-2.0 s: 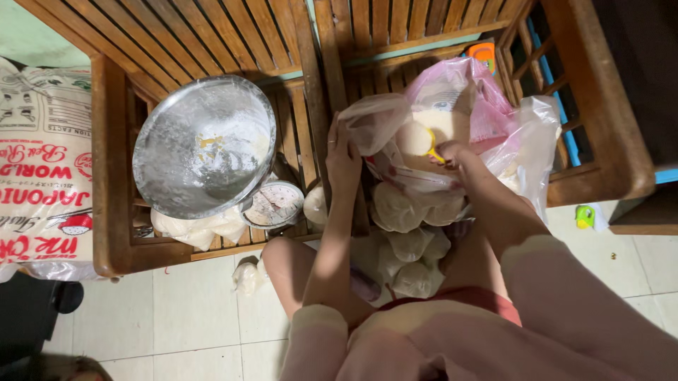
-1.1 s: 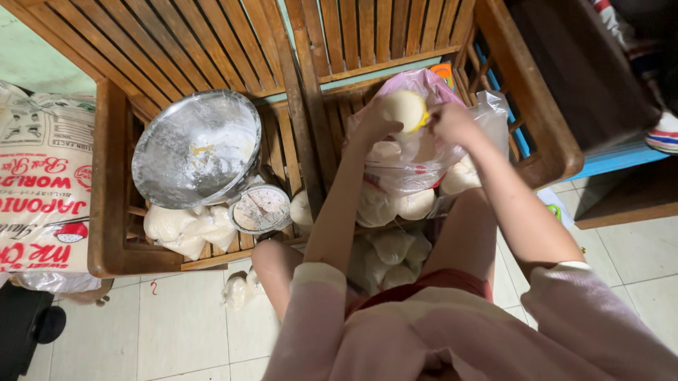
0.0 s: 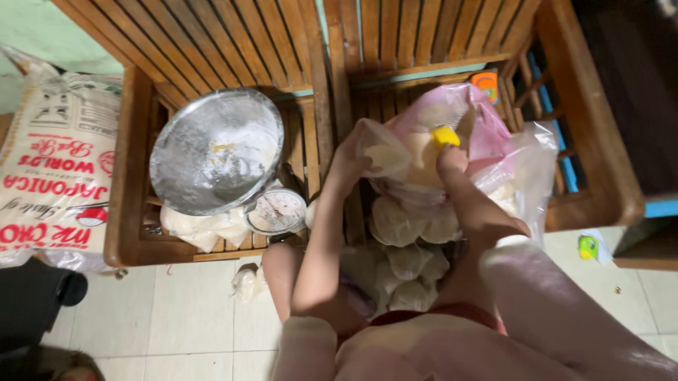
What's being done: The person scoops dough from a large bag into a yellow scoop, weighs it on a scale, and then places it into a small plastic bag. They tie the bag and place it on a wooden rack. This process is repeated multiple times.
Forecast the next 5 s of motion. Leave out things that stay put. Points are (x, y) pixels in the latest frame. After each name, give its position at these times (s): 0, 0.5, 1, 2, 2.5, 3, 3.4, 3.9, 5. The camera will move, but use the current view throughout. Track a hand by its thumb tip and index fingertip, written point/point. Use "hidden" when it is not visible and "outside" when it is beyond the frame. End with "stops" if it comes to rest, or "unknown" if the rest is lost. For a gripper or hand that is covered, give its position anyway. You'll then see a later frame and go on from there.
yellow plastic scoop: (446, 137) (430, 152) (450, 117) (293, 44) (236, 105) (311, 77) (464, 120) (415, 171) (384, 116)
small clear plastic bag: (380, 151) (385, 144) (424, 147) (295, 95) (253, 153) (254, 146) (237, 167) stops
left hand: (370, 162)/(364, 121) (376, 157)/(368, 117) (428, 142)/(416, 105) (270, 128)/(235, 67) (224, 184)/(200, 156) (228, 169)/(206, 139) (387, 145)/(393, 132) (391, 145)/(380, 122) (259, 166)/(258, 148)
right hand: (446, 146)/(449, 146) (432, 162)/(428, 163) (476, 141)/(468, 144) (303, 106)/(305, 90) (253, 145)/(255, 136) (324, 109)/(323, 106) (452, 143)/(455, 137) (413, 184)/(413, 184) (424, 140)/(412, 136)

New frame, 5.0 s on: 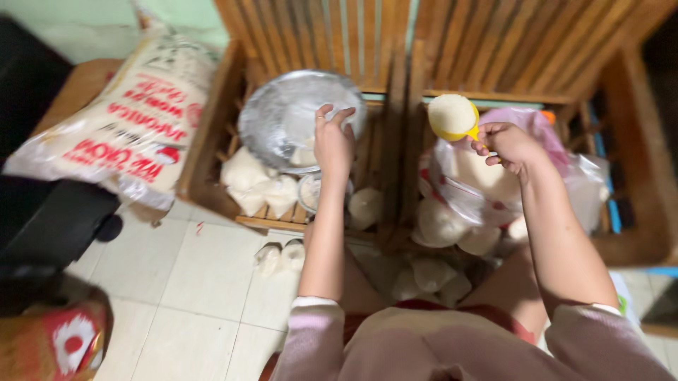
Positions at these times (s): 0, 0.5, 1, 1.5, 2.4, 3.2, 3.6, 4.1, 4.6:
yellow plastic scoop: (453, 117) (322, 107) (302, 116) (295, 117) (326, 50) (381, 73) (458, 97) (486, 152) (476, 178)
small clear plastic bag: (304, 135) (317, 138) (305, 139) (303, 143) (303, 132) (310, 124) stops
left hand: (347, 125)/(352, 110) (306, 141)/(286, 121) (289, 131)/(281, 115) (280, 129)/(274, 122) (274, 121)/(268, 96) (288, 118)/(265, 95) (395, 123)/(388, 95) (432, 142)/(431, 124) (290, 112)/(267, 90)
right hand: (484, 145)/(473, 140) (348, 125)/(342, 127) (324, 135)/(323, 132) (322, 138)/(319, 134) (325, 90)/(329, 94) (384, 100)/(381, 109) (453, 123)/(448, 130) (479, 152)/(500, 147) (356, 109)/(357, 103)

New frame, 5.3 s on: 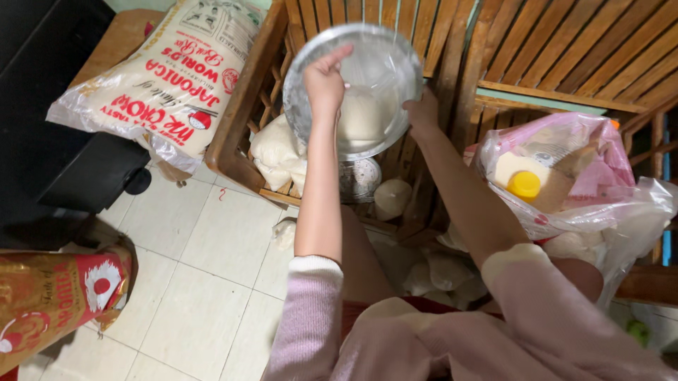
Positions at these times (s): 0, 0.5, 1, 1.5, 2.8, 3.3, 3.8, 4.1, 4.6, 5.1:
yellow plastic scoop: (523, 185) (523, 185) (523, 185) (523, 185) (523, 185) (523, 185) (523, 185) (511, 180) (514, 182) (489, 179)
small clear plastic bag: (362, 104) (435, 92) (515, 105) (458, 104) (342, 111) stops
metal weighing bowl: (354, 91) (538, 61) (624, 92) (577, 82) (338, 98) stops
left hand: (336, 71)/(348, 46) (420, 31)/(437, 0) (500, 52)/(521, 32) (441, 48)/(456, 22) (321, 109)/(313, 80) (320, 113)/(310, 80) (436, 97)/(442, 71) (491, 157)/(483, 127) (492, 153)/(483, 135) (485, 157)/(491, 149)
right hand: (405, 105)/(410, 86) (604, 84)/(615, 70) (659, 156)/(669, 167) (610, 125)/(635, 103) (356, 87)/(376, 66) (378, 91)/(365, 81) (516, 140)/(516, 142) (500, 196)/(502, 195) (511, 192)/(521, 190) (491, 195)/(486, 195)

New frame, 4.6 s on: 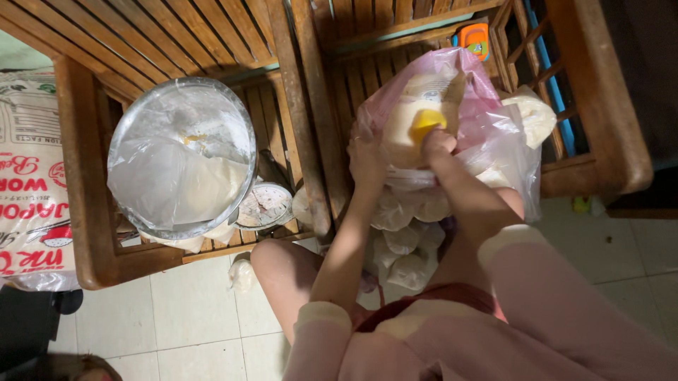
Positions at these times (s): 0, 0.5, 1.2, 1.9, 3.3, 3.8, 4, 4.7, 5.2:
yellow plastic scoop: (428, 124) (402, 136) (424, 102) (147, 180) (443, 85) (397, 144) (397, 147) (395, 108) (134, 198)
small clear plastic bag: (189, 182) (189, 182) (189, 182) (196, 187) (191, 194) (191, 194) (191, 194) (191, 194) (198, 196)
left hand: (380, 132)/(362, 115) (376, 138)/(379, 124) (338, 154)/(335, 129) (181, 193)/(150, 176) (348, 139)/(344, 116) (371, 149)/(377, 145) (372, 148)/(377, 145) (245, 177)/(242, 156) (172, 212)/(131, 196)
right hand: (430, 135)/(440, 127) (411, 150)/(408, 151) (447, 110)/(446, 116) (207, 146)/(218, 155) (444, 105)/(447, 102) (398, 161)/(396, 161) (407, 157)/(401, 157) (436, 114)/(426, 113) (219, 157)/(215, 163)

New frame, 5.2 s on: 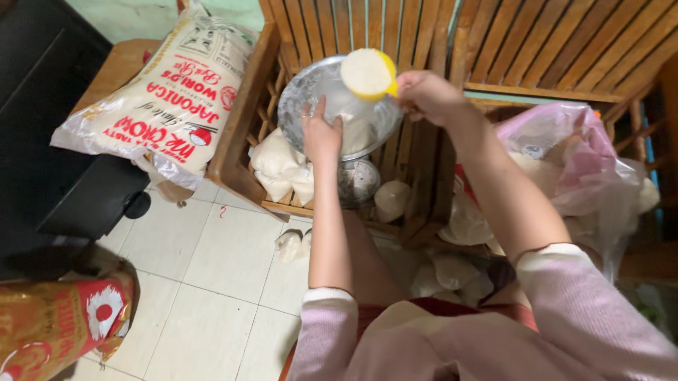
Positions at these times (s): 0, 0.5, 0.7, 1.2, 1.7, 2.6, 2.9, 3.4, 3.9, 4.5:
yellow plastic scoop: (369, 74) (347, 95) (345, 93) (345, 93) (349, 85) (375, 72) (457, 74) (551, 151) (523, 178) (523, 178)
small clear plastic bag: (353, 123) (352, 127) (352, 127) (351, 129) (352, 125) (348, 119) (347, 114) (347, 114) (360, 98) (356, 110)
left hand: (338, 121)/(321, 97) (339, 119)/(312, 83) (338, 116)/(311, 81) (337, 116)/(313, 81) (339, 115)/(321, 80) (328, 105)/(318, 83) (401, 101)/(397, 84) (508, 169)/(518, 156) (370, 123)/(370, 103) (320, 103)/(321, 94)
right hand: (397, 93)/(395, 95) (371, 105)/(367, 101) (369, 105)/(367, 101) (369, 106)/(365, 99) (376, 96)/(375, 101) (400, 98)/(396, 95) (472, 105)/(470, 104) (531, 157)/(537, 155) (415, 115)/(415, 115) (395, 85)/(395, 75)

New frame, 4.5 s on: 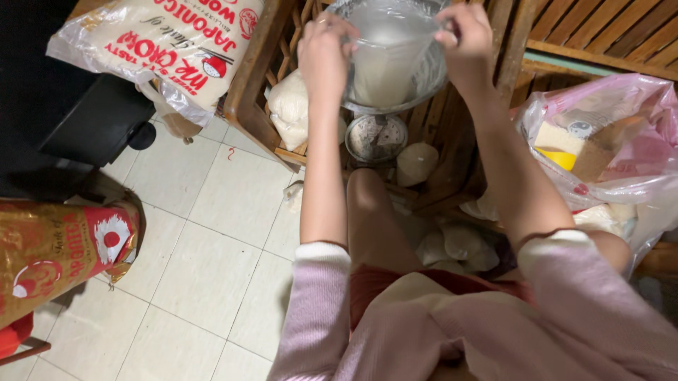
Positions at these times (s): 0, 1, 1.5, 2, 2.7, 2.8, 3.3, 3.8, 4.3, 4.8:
small clear plastic bag: (387, 61) (387, 67) (400, 129) (379, 250) (385, 254) (383, 256) (368, 272) (387, 258) (394, 266) (438, 287)
left hand: (348, 47)/(350, 36) (370, 18)/(376, 9) (377, 78)/(386, 66) (369, 261)/(377, 240) (399, 232)/(411, 218) (407, 231)/(418, 217) (372, 256)/(384, 250) (391, 234)/(395, 240) (399, 260)/(399, 265) (438, 290)/(449, 294)
right hand: (439, 35)/(443, 21) (384, 36)/(381, 35) (400, 93)/(395, 76) (387, 242)/(378, 235) (370, 264)/(365, 257) (367, 263)/(362, 256) (367, 276)/(364, 265) (380, 239)/(374, 218) (421, 267)/(422, 264) (450, 241)/(457, 235)

